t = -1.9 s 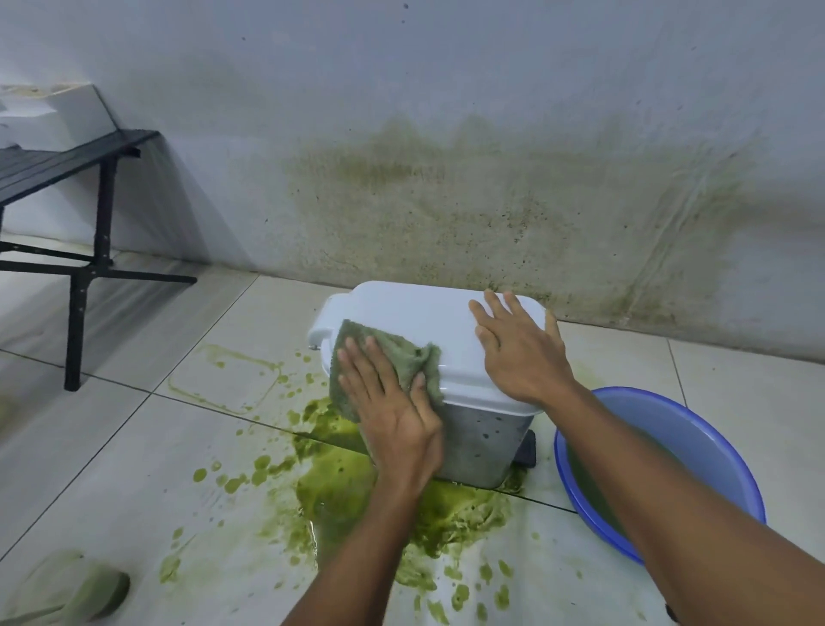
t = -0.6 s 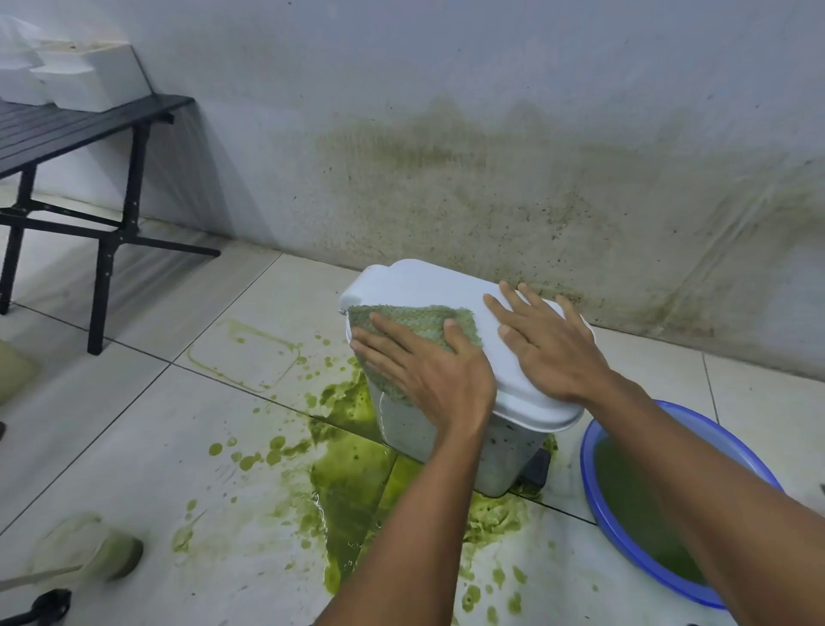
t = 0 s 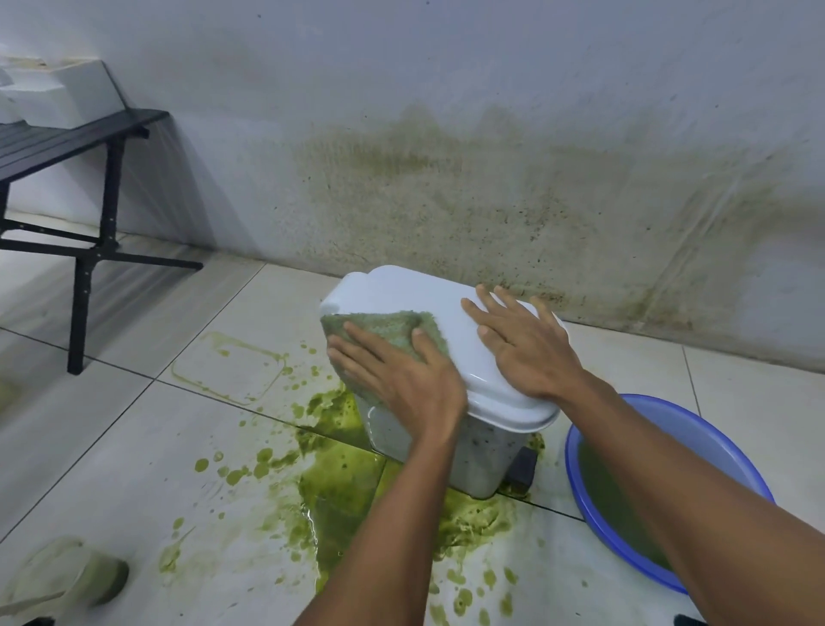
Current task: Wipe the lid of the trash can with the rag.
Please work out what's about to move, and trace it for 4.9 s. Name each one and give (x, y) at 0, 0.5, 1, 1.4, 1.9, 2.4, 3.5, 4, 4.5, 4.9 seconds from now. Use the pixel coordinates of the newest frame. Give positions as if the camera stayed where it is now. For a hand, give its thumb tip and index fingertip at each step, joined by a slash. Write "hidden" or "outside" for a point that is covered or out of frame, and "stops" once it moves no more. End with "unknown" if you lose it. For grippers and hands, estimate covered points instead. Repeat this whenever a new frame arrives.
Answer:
green rag: (384, 350) (385, 351) (437, 369) (388, 350) (389, 351) (454, 378) (407, 328) (384, 301) (410, 304) (421, 283)
gray pedal trash can with white lid: (438, 383) (441, 384) (439, 378) (443, 382) (443, 385) (438, 386) (450, 377) (457, 379) (461, 378) (452, 374)
left hand: (410, 329)/(340, 329) (420, 329)/(339, 331) (471, 355)/(399, 349) (414, 332)/(340, 336) (415, 330)/(344, 334) (480, 363)/(407, 351) (429, 312)/(368, 291) (421, 289)/(384, 257) (455, 291)/(444, 258) (476, 275)/(459, 243)
right hand: (484, 322)/(465, 297) (481, 314)/(462, 297) (475, 325)/(463, 298) (473, 327)/(464, 298) (474, 330)/(462, 299) (480, 329)/(461, 300) (474, 325)/(452, 298) (475, 325)/(458, 295) (483, 323)/(486, 284) (496, 330)/(497, 343)

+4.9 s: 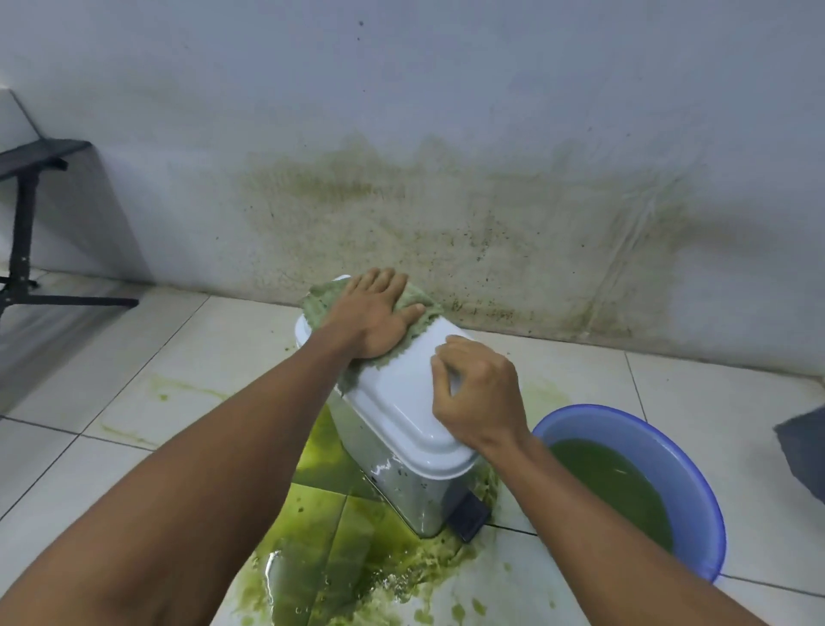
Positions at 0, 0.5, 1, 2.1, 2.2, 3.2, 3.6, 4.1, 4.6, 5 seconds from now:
green rag: (367, 314) (412, 344) (372, 335) (430, 355) (414, 353) (363, 332) (356, 334) (395, 376) (387, 395) (389, 394)
gray pedal trash can with white lid: (402, 407) (409, 408) (422, 402) (428, 400) (428, 399) (426, 404) (404, 423) (421, 413) (426, 409) (427, 407)
left hand: (421, 303)/(404, 270) (463, 341)/(456, 303) (429, 313)/(398, 280) (491, 351)/(479, 304) (465, 351)/(454, 304) (405, 324)/(396, 291) (396, 325)/(388, 291) (421, 377)/(420, 335) (408, 427)/(398, 357) (412, 421)/(403, 350)
right hand: (441, 359)/(444, 372) (395, 431)/(394, 410) (459, 430)/(482, 363) (498, 362)/(511, 327) (491, 358)/(500, 323) (507, 364)/(504, 335) (435, 392)/(427, 361) (446, 363)/(442, 330) (453, 360)/(445, 331) (456, 360)/(444, 333)

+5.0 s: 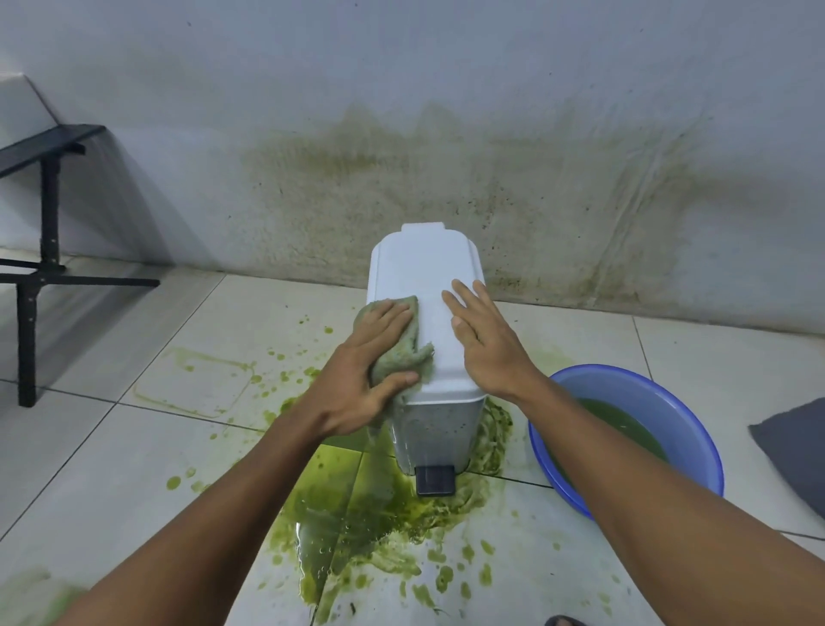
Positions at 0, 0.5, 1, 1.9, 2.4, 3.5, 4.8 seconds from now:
green rag: (394, 346) (407, 315) (396, 353) (394, 343) (410, 306) (354, 368) (335, 337)
gray pedal trash can with white lid: (431, 359) (431, 357) (431, 354) (433, 356) (431, 361) (426, 366) (409, 378)
left hand: (417, 369)/(407, 305) (435, 299)/(407, 260) (457, 355)/(436, 324) (411, 325)/(383, 295) (435, 293)/(391, 260) (417, 388)/(394, 338) (393, 340)/(377, 302)
right hand: (457, 315)/(446, 291) (458, 316)/(447, 292) (460, 319)/(451, 292) (458, 319)/(447, 294) (458, 311)/(449, 283) (452, 290)/(485, 277) (477, 387)/(466, 306)

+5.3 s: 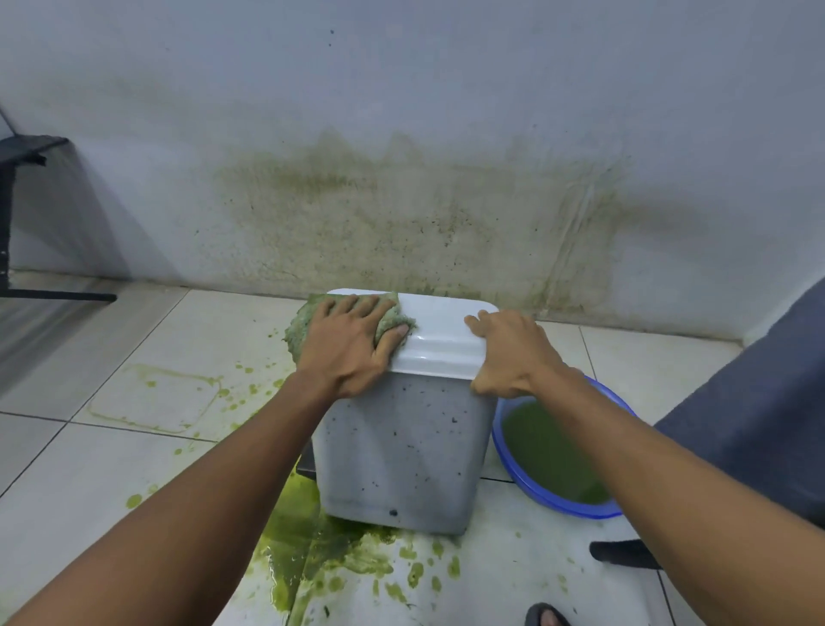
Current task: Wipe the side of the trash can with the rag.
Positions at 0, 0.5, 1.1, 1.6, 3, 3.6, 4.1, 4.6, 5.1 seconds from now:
green rag: (346, 328) (353, 320) (378, 390) (357, 376) (362, 379) (360, 388) (359, 364) (378, 363) (384, 357)
gray pedal trash can with white lid: (404, 413) (409, 402) (397, 417) (382, 405) (390, 377) (401, 382) (391, 383) (395, 378) (396, 376)
left hand: (400, 325)/(390, 302) (388, 343)/(387, 303) (405, 369)/(383, 335) (387, 361)/(353, 335) (405, 368)/(356, 343) (411, 384)/(363, 361) (405, 365)/(368, 332) (416, 368)/(376, 329) (420, 355)/(383, 318)
right hand: (487, 382)/(480, 342) (442, 327)/(454, 294) (459, 343)/(464, 329) (431, 304)/(430, 298) (461, 304)/(419, 293) (458, 346)/(427, 309) (422, 336)/(421, 292) (423, 317)/(421, 287) (423, 302)/(425, 284)

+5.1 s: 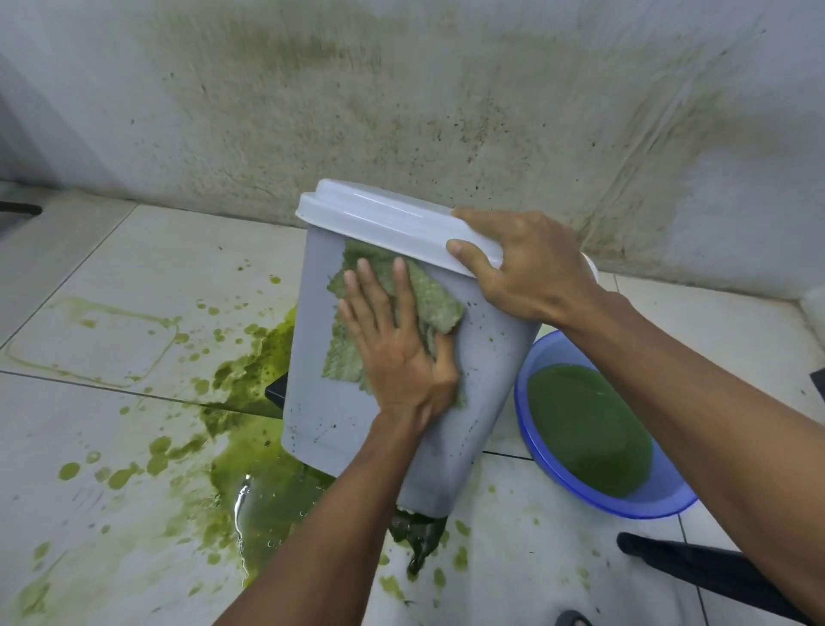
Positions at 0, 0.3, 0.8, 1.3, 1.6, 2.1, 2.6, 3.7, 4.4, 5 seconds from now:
green rag: (389, 316) (395, 355) (389, 383) (427, 387) (440, 344) (426, 345) (418, 410) (370, 411) (354, 379) (336, 381)
left hand: (440, 317)/(390, 261) (433, 373)/(412, 309) (427, 398)/(406, 334) (455, 414)/(474, 361) (482, 370)/(469, 301) (466, 364)/(438, 290) (460, 433)/(427, 354) (416, 395)/(353, 363) (392, 346)/(323, 328) (358, 338)/(293, 335)

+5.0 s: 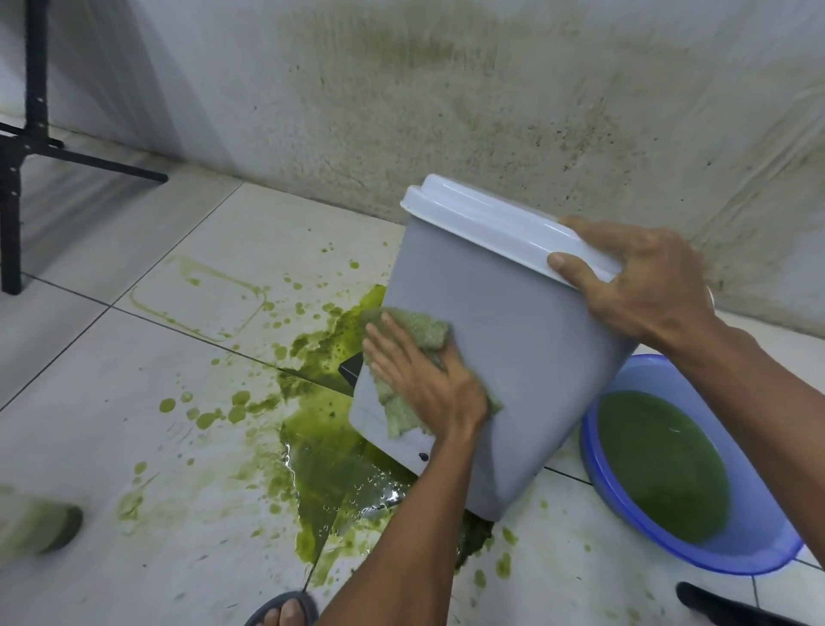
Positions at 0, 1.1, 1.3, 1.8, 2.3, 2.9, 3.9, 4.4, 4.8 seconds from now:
green rag: (415, 365) (423, 387) (408, 380) (390, 393) (498, 382) (426, 410) (476, 325) (410, 337) (538, 368)
left hand: (443, 328)/(381, 315) (458, 354)/(395, 345) (439, 343)/(378, 335) (401, 360)/(351, 356) (544, 407)/(503, 343) (465, 405)/(410, 369) (505, 344)/(481, 273) (436, 294)/(376, 280) (581, 405)/(580, 331)

